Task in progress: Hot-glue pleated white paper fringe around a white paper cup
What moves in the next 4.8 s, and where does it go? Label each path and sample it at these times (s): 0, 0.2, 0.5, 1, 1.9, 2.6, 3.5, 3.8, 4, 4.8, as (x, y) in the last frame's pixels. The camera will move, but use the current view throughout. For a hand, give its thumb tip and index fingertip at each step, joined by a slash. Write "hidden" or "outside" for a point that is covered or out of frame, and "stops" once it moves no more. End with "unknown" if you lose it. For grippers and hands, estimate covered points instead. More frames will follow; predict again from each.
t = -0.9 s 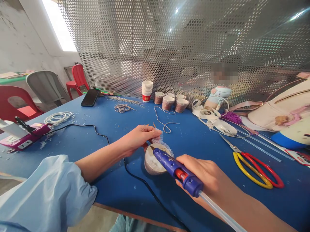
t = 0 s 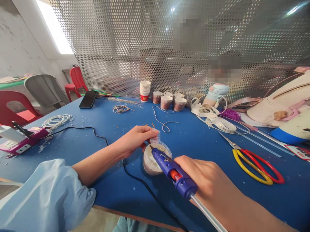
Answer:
blue hot glue gun: (173, 172) (173, 171) (173, 174) (172, 174) (183, 181) (172, 175) (197, 167) (216, 149) (217, 146) (198, 153)
pleated white paper fringe: (156, 140) (157, 140) (156, 140) (157, 140) (158, 139) (156, 138) (155, 136) (154, 137) (152, 138) (150, 142)
left hand: (162, 131)/(154, 140) (163, 131)/(155, 140) (163, 132)/(156, 141) (164, 132)/(155, 141) (162, 132)/(155, 142) (161, 132)/(154, 142) (158, 131)/(153, 140) (156, 139)/(152, 140) (150, 142)/(150, 143) (147, 149)/(147, 150)
right hand: (181, 169)/(180, 179) (177, 171)/(177, 175) (175, 172)/(177, 177) (183, 172)/(181, 183) (188, 177)/(184, 185) (185, 175)/(181, 186) (189, 173)/(191, 179) (199, 154)/(197, 168) (199, 150)/(198, 161) unknown

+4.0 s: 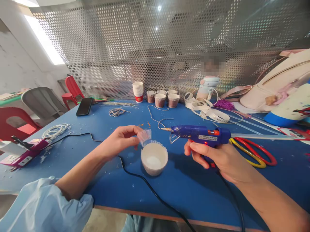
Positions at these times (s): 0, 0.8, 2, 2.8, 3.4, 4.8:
blue hot glue gun: (203, 136) (192, 144) stops
white paper cup: (155, 159) (155, 159) (152, 161) (149, 162) (149, 163) (146, 161)
pleated white paper fringe: (145, 137) (143, 140) (144, 141) (145, 141) (144, 139) (162, 144)
left hand: (143, 140)/(143, 141) (141, 147)/(141, 148) (139, 147)/(144, 147) (140, 147)/(142, 147) (139, 149)/(142, 149) (161, 139)/(161, 143)

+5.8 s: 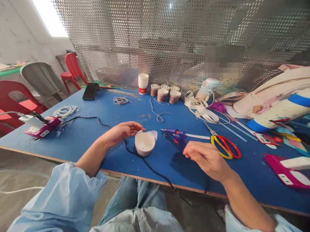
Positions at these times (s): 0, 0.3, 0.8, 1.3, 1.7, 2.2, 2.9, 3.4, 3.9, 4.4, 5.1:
blue hot glue gun: (177, 136) (178, 136) (190, 140) (163, 147) (162, 149) (158, 149) (157, 151) (157, 152) stops
left hand: (132, 133)/(143, 129) (140, 155)/(147, 133) (149, 157)/(142, 137) (148, 157)/(144, 139) (148, 158)/(143, 140) (149, 158)/(143, 141) (149, 158)/(144, 141) stops
right hand: (187, 150)/(187, 158) (181, 145)/(183, 140) (178, 144)/(178, 144) (166, 151)/(168, 157) (162, 153)/(166, 157) (161, 150)/(165, 158) (162, 151)/(165, 161) (161, 152)/(165, 161) (161, 152)/(166, 162) stops

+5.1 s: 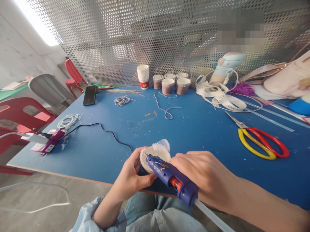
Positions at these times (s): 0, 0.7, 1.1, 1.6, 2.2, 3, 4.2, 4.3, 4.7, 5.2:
blue hot glue gun: (171, 178) (170, 185) (171, 192) (220, 141) (209, 190) (175, 196) (206, 131) (203, 129) stops
white paper cup: (153, 160) (154, 160) (154, 161) (156, 161) (156, 161) (156, 164) (162, 163) stops
pleated white paper fringe: (162, 145) (163, 143) (163, 144) (160, 143) (160, 143) (161, 146) (169, 137) (165, 137) (156, 146) (151, 148)
left hand: (159, 175)/(153, 151) (161, 176)/(151, 151) (161, 176)/(151, 151) (142, 155)/(144, 141) (144, 152)/(153, 135) (154, 177)/(156, 151) (166, 142)/(166, 129) (163, 143)/(165, 127) (161, 144)/(154, 144) (157, 147)/(147, 151)
right hand: (174, 170)/(181, 179) (186, 170)/(186, 189) (189, 175)/(185, 192) (201, 141)/(204, 150) (195, 177)/(189, 173) (188, 175)/(186, 187) (208, 142)/(208, 138) (218, 150)/(222, 152) (201, 158)/(200, 161) (166, 150)/(164, 150)

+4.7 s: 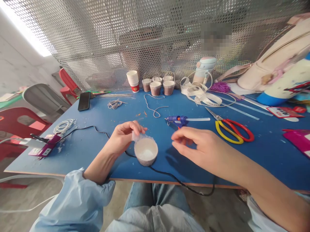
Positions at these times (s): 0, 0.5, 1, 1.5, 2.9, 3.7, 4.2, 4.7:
pleated white paper fringe: (138, 136) (137, 140) (137, 143) (139, 142) (139, 135) (137, 135) (134, 135) (133, 136)
left hand: (142, 134)/(138, 136) (140, 138)/(133, 142) (130, 144)/(134, 150) (136, 149)/(133, 153) (139, 139)/(142, 130) (138, 138)/(138, 132) (135, 138)/(136, 132) (133, 139)/(134, 137)
right hand: (175, 143)/(175, 146) (150, 142)/(149, 142) (150, 138)/(147, 139) (148, 140)/(148, 139) (148, 138)/(150, 142) (146, 137)/(146, 141) (142, 134)/(143, 137) (142, 137)/(143, 140)

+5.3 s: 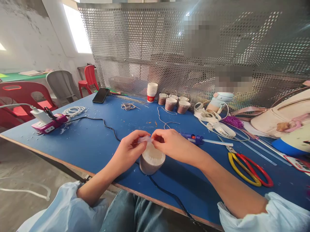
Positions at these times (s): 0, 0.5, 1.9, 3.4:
pleated white paper fringe: (146, 139) (149, 141) (150, 145) (152, 143)
left hand: (145, 143)/(150, 139) (142, 144)/(150, 147) stops
right hand: (155, 142)/(154, 146) (153, 141)/(153, 146) (153, 152)/(157, 151) (158, 147)/(156, 152)

